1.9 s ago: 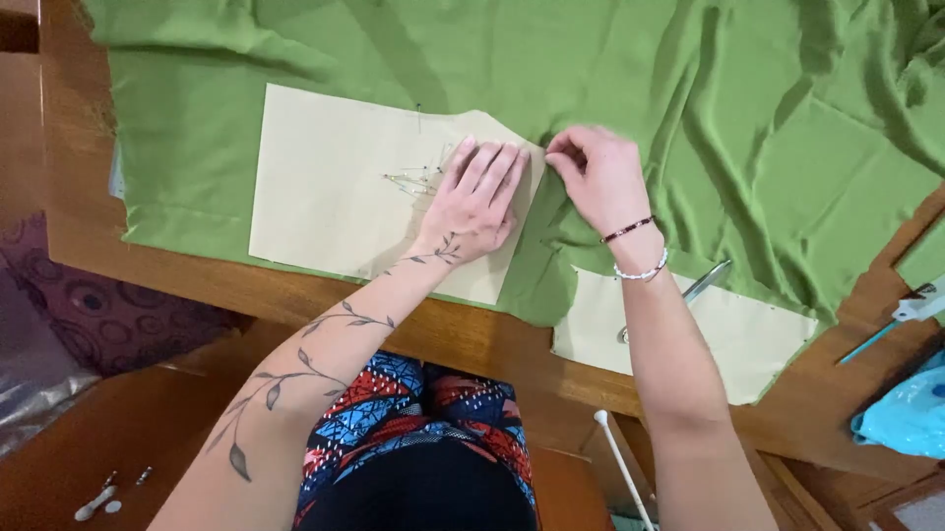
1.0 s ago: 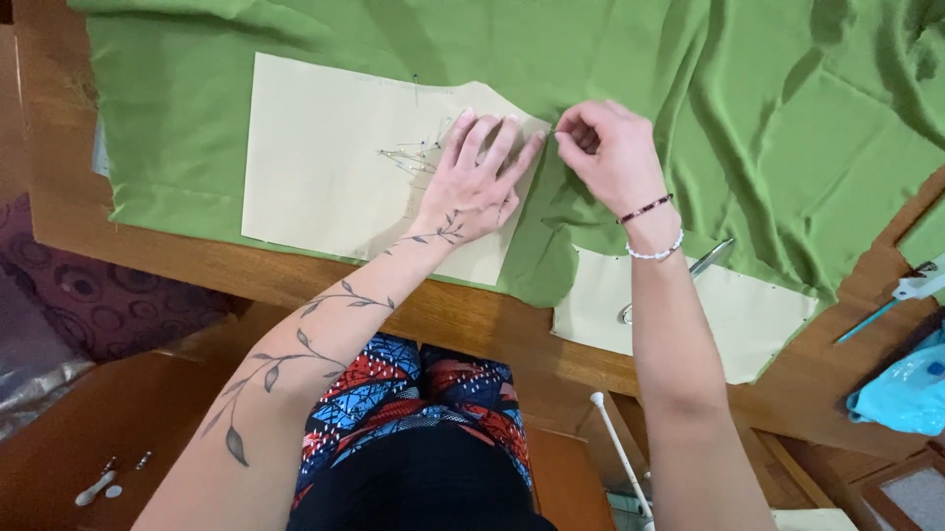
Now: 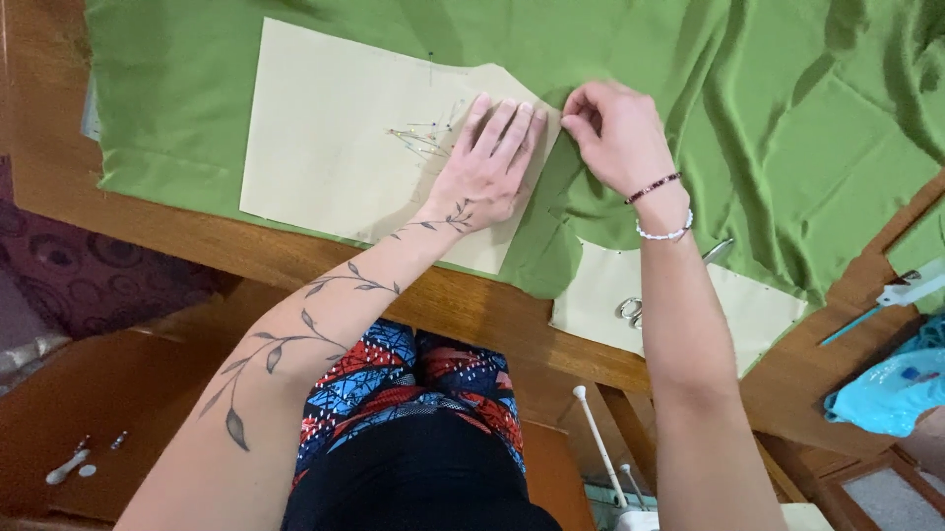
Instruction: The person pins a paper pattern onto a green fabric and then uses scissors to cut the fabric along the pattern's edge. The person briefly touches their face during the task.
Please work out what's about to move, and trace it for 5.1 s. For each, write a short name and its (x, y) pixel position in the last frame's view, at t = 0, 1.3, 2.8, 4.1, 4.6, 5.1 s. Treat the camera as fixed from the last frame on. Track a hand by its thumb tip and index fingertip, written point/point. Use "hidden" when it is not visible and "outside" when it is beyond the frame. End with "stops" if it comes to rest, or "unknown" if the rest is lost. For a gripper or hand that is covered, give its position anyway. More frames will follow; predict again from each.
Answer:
left hand: (519, 165)/(541, 113) (504, 154)/(527, 121) (471, 115)/(487, 97) (501, 193)/(502, 106) (487, 157)/(494, 103) (472, 261)/(482, 260)
right hand: (568, 117)/(569, 122) (570, 46)/(566, 32) (524, 90)/(514, 89) unknown

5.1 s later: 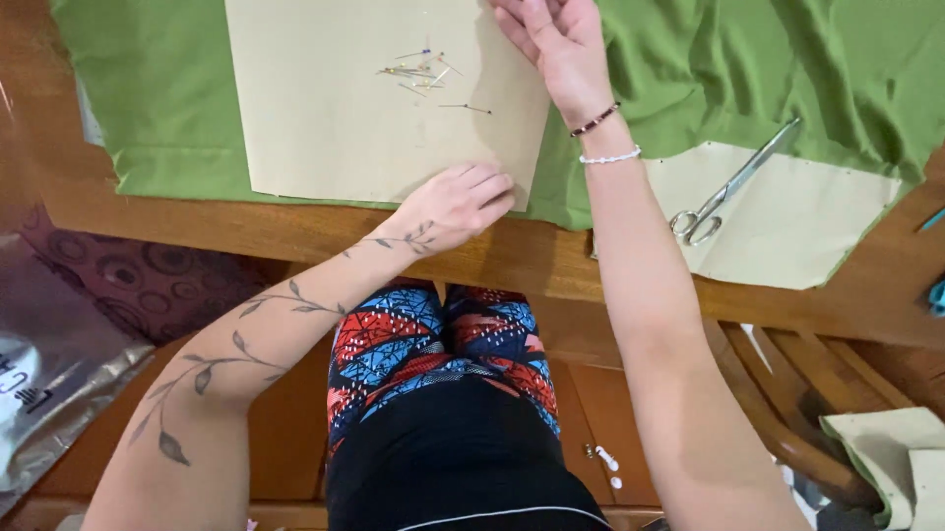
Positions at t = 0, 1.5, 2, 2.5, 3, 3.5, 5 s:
left hand: (496, 196)/(507, 193) (499, 215)/(510, 208) (478, 235)/(503, 212) (487, 224)/(490, 213) (437, 181)/(443, 168) (443, 250)/(446, 214) (436, 247)/(440, 212)
right hand: outside (536, 213)/(538, 213) (536, 209)/(531, 214) (519, 164)/(524, 159) (490, 112)/(488, 112) (461, 204)/(458, 199) (463, 208)/(466, 201)

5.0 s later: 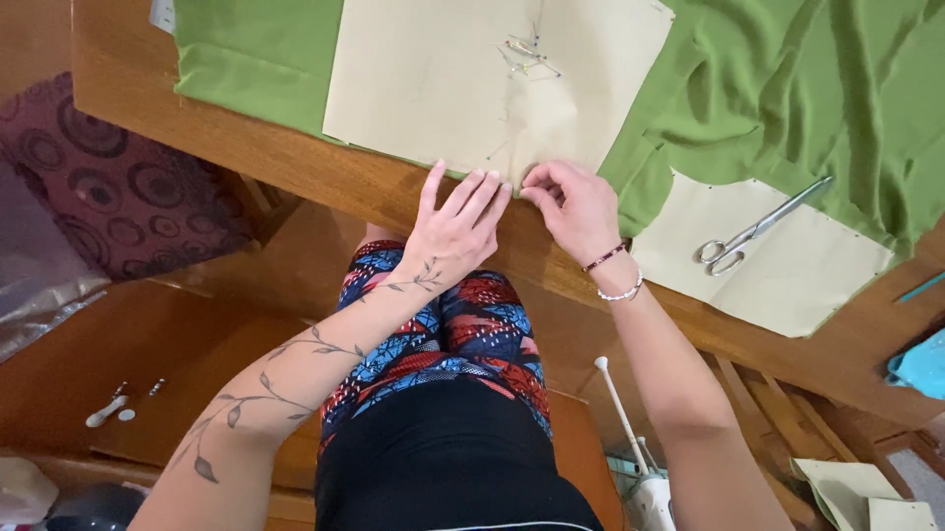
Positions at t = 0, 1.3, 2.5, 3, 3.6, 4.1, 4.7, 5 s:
sewing pin: hidden hidden (538, 139) (461, 173) (455, 169) (452, 172) hidden hidden
left hand: (491, 221)/(508, 186) (414, 130)/(420, 132) (423, 135)/(422, 143) (426, 141)/(423, 153) (436, 189)/(435, 156) (432, 191)/(438, 160) (444, 194)/(449, 164) (457, 192)/(467, 158)
right hand: (522, 190)/(529, 183) (566, 106)/(568, 93) (543, 144)/(539, 141) (474, 178)/(464, 174) (464, 173)/(464, 170) (457, 168)/(458, 166) (561, 103)/(562, 80) (562, 97)/(574, 100)

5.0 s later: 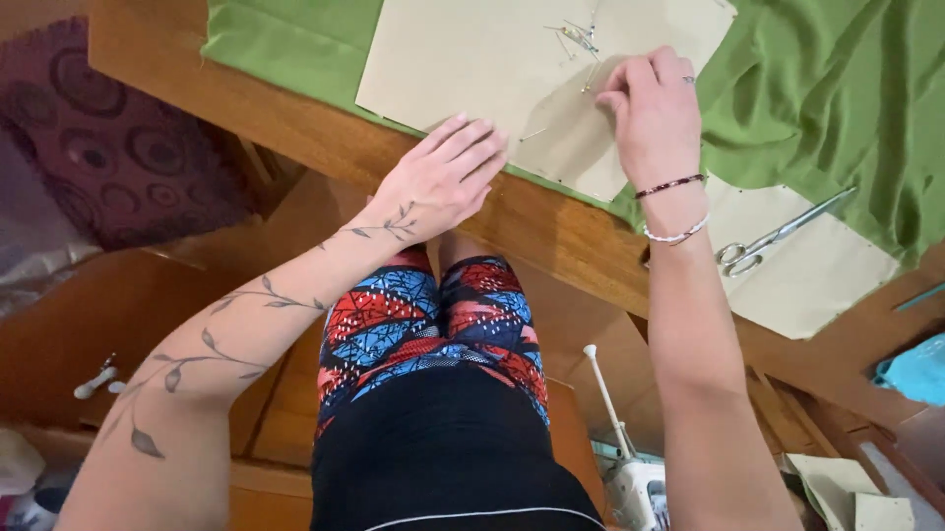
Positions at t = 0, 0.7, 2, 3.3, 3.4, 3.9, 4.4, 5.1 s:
sewing pin: (596, 93) (425, 125) (421, 130) (429, 128) (429, 128) (429, 128) (429, 128) hidden
sewing pin: hidden hidden hidden hidden hidden hidden (533, 121) (393, 111)
left hand: (492, 184)/(507, 150) (376, 116)/(394, 110) (388, 162)/(407, 120) outside (369, 15)/outside (345, 100)/(335, 23) (376, 155)/(412, 97) (352, 111)/(361, 87)
right hand: (605, 93)/(618, 96) (437, 135)/(433, 133) (433, 133)/(436, 122) (484, 112)/(490, 109) (546, 106)/(547, 102) (523, 139)/(526, 125) (542, 129)/(536, 127) (401, 114)/(393, 113)

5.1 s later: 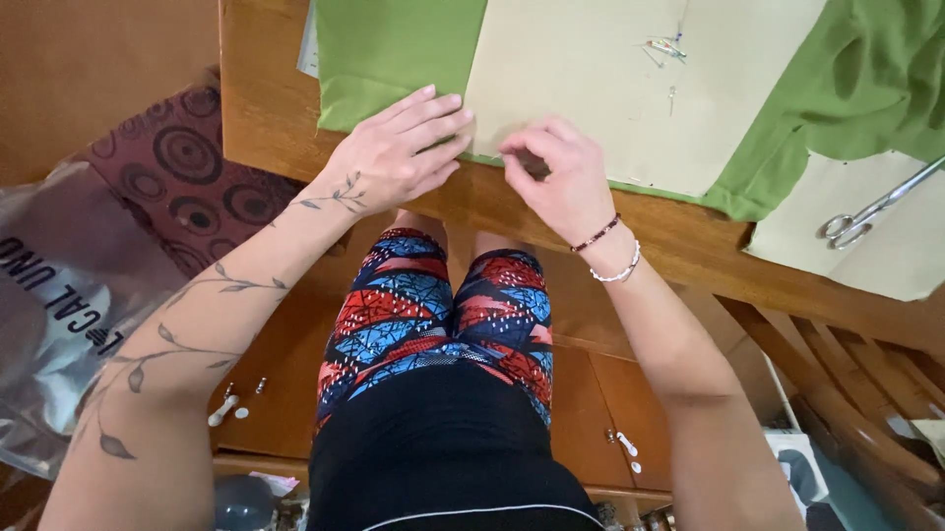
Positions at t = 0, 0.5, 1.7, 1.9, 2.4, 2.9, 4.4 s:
sewing pin: (501, 152) (490, 152) (485, 156) (486, 158) (479, 161) hidden hidden
left hand: (461, 158)/(469, 135) (453, 166)/(458, 143) (435, 181)/(457, 150) (440, 183)/(463, 150) (439, 179)/(462, 149) (524, 120)/(565, 91) (747, 18)/outside
right hand: (508, 153)/(501, 154) (497, 157)/(499, 153) (490, 151)/(495, 153) (491, 152)/(496, 154) (483, 155)/(513, 147) (666, 103)/(710, 83) outside

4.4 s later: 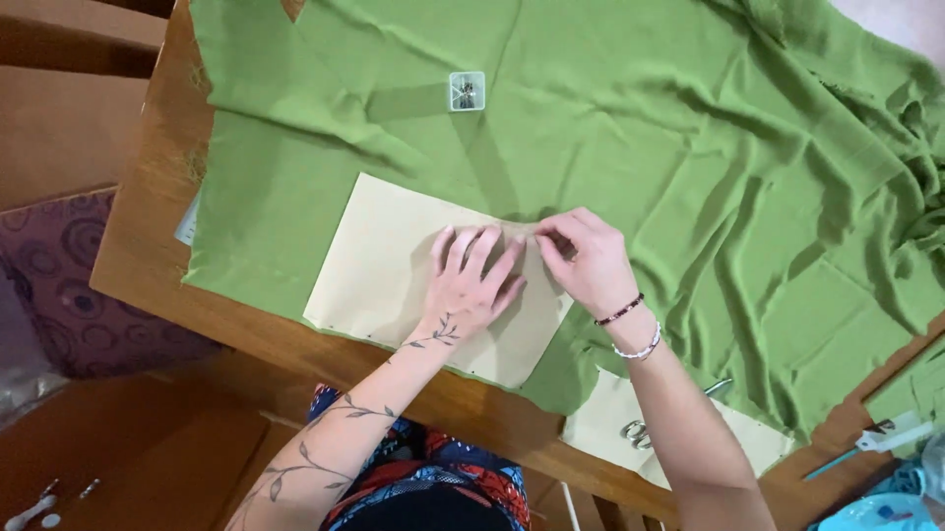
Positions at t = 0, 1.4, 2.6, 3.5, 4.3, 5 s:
sewing pin: hidden hidden (512, 267) (470, 219) (472, 221) (464, 220)
left hand: (521, 276)/(522, 243) (506, 272)/(510, 235) (464, 260)/(478, 253) (457, 256)/(456, 227) (464, 257)/(443, 220) (457, 260)/(451, 217)
right hand: (543, 237)/(538, 233) (527, 231)/(544, 216) (522, 273)/(513, 266) (485, 224)/(481, 223) (482, 227)/(482, 226) (473, 219)/(472, 217)

